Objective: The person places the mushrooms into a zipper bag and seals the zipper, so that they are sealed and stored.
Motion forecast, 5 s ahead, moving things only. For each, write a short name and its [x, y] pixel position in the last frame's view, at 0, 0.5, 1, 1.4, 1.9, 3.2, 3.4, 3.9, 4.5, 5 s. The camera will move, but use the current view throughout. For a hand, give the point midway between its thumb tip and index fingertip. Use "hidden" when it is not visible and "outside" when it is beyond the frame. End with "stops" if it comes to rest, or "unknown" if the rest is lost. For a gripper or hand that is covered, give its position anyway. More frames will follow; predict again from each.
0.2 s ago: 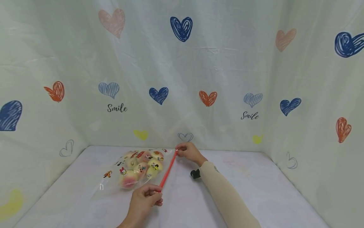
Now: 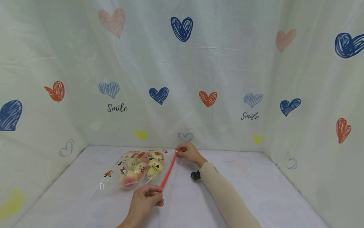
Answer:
clear cartoon-print zipper bag with red seal, filled with mushrooms: [141, 172] [142, 173] [142, 173] [142, 173] [142, 173] [145, 173] [147, 172] [154, 172] [163, 172] [171, 172]
left hand: [160, 195] [163, 196] [167, 198] [163, 195] [145, 174] [130, 169] [131, 171] [138, 172] [150, 175] [158, 177]
right hand: [175, 153] [172, 159] [172, 163] [171, 166] [169, 169] [166, 172] [168, 172] [175, 171] [186, 171] [193, 172]

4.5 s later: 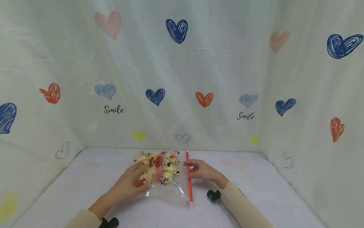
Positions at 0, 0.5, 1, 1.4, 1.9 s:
clear cartoon-print zipper bag with red seal, filled with mushrooms: [160, 174] [168, 173] [175, 173] [177, 173] hidden
left hand: [146, 176] [155, 178] [162, 178] [165, 178] unknown
right hand: [183, 172] [191, 173] unknown

